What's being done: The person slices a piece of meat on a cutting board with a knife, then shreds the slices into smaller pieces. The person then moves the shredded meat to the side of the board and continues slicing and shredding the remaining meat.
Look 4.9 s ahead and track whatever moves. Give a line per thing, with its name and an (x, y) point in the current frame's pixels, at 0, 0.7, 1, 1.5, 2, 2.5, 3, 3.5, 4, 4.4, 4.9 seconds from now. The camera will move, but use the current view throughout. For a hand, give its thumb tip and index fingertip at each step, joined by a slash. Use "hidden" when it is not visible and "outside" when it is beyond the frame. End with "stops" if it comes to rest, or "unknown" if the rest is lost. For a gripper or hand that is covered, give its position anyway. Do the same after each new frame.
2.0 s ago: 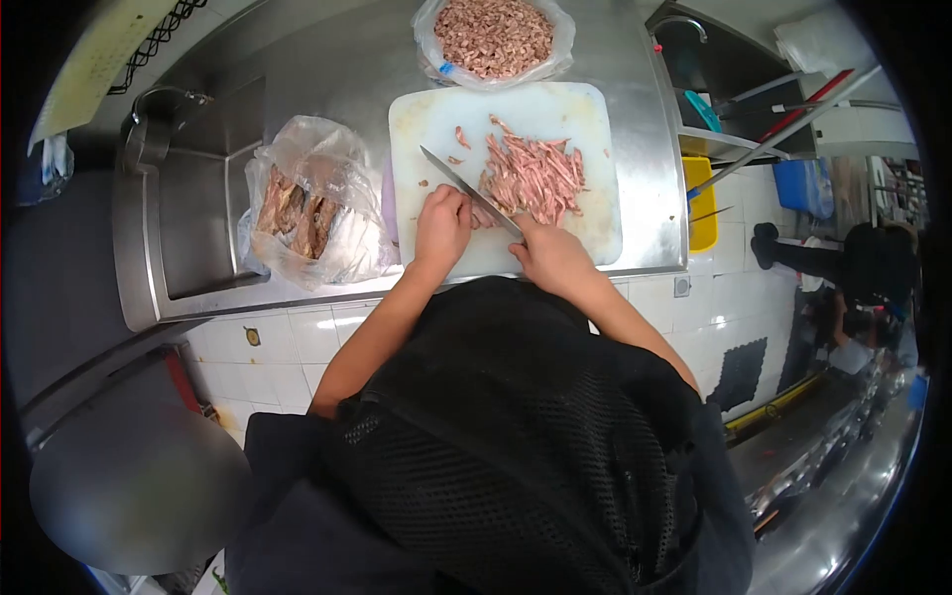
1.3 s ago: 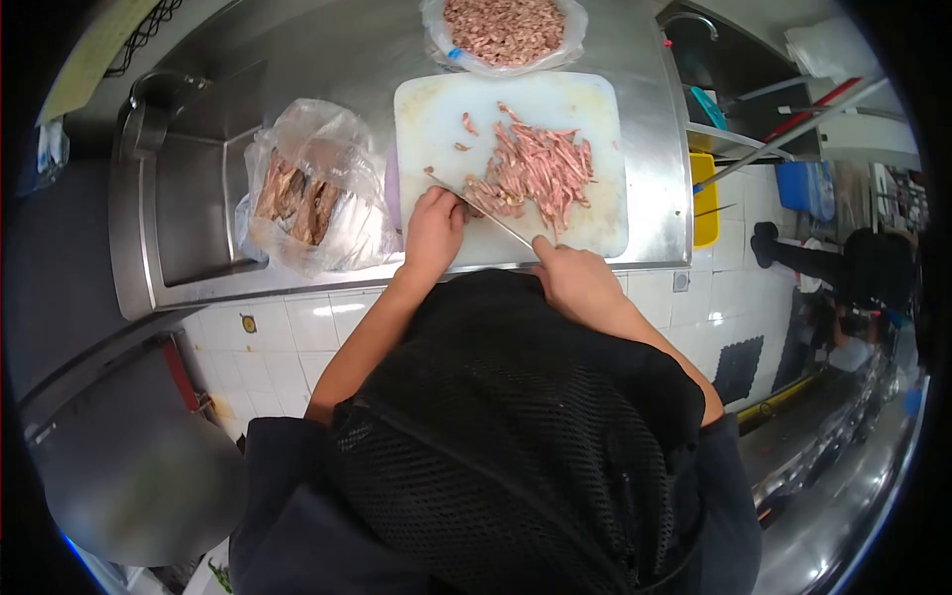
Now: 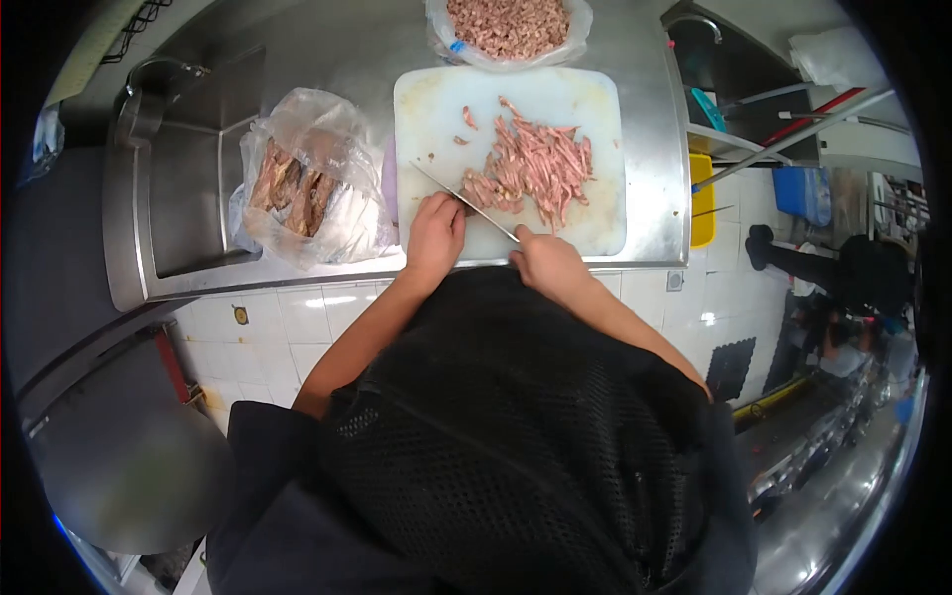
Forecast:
large kitchen knife: (476, 208) (491, 220) (500, 193) (595, 164) (544, 128) (530, 162) (585, 166) (595, 213) (606, 167) (620, 165) (620, 201)
pile of pink meat strips: (535, 167) (535, 167) (535, 167) (535, 167) (518, 182) (511, 189) (516, 188) (522, 185) (527, 176) stops
left hand: (460, 205)/(462, 204) (457, 210)/(459, 208) (458, 208)/(458, 207) (461, 212)/(458, 206) (494, 231)/(489, 230) (517, 240)/(512, 239) (531, 227)/(533, 220) (559, 157)/(550, 146) (545, 158)/(546, 146) (581, 166)/(585, 150) (577, 198)/(579, 161)
right hand: (514, 251)/(525, 238) (530, 263)/(541, 251) (544, 236)/(551, 220) (616, 216)/(623, 203) (597, 160)/(592, 147) (595, 175)/(580, 163) (621, 205)/(619, 186) (637, 240)/(649, 228) (640, 199)/(648, 189) (645, 212)/(648, 206) (611, 251)/(618, 239)

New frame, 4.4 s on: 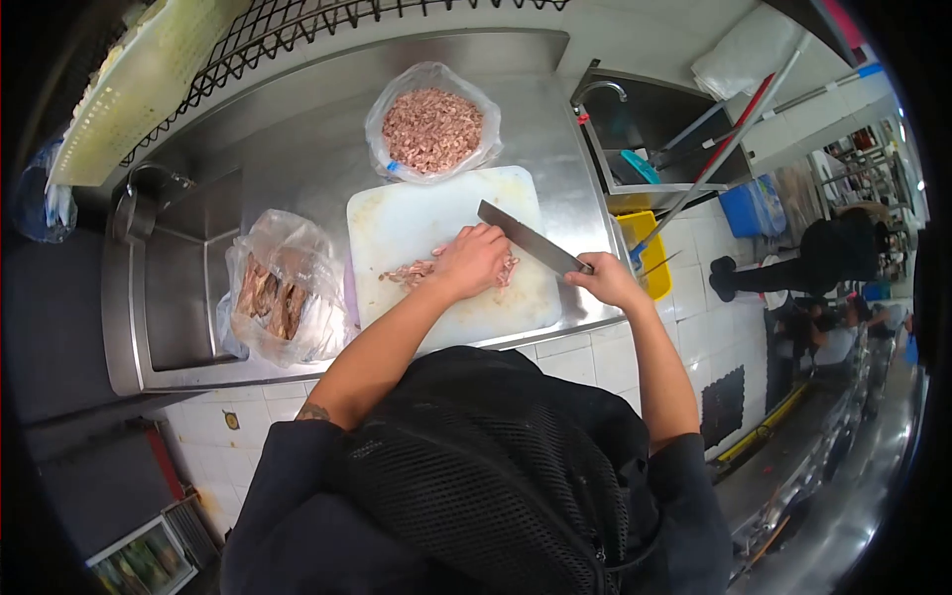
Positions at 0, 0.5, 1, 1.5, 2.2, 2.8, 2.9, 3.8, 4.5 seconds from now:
large kitchen knife: (538, 244) (547, 276) (533, 281) (522, 257) (510, 256) (515, 282) (502, 270) (541, 267) (547, 279)
left hand: (502, 253)/(505, 239) (508, 282)/(505, 249) (512, 260)/(509, 250) (508, 256)/(506, 249) (499, 260)/(499, 252) (493, 258)/(491, 252) (491, 261)/(488, 253) (502, 278)/(506, 265) (472, 236)/(477, 237)
right hand: (567, 279)/(571, 274) (546, 321)/(552, 310) (538, 335)/(552, 318) (531, 311)/(544, 299) (514, 305)/(527, 296) (521, 332)/(533, 316) (507, 325)/(519, 315) (538, 325)/(552, 318) (545, 331)/(558, 319)

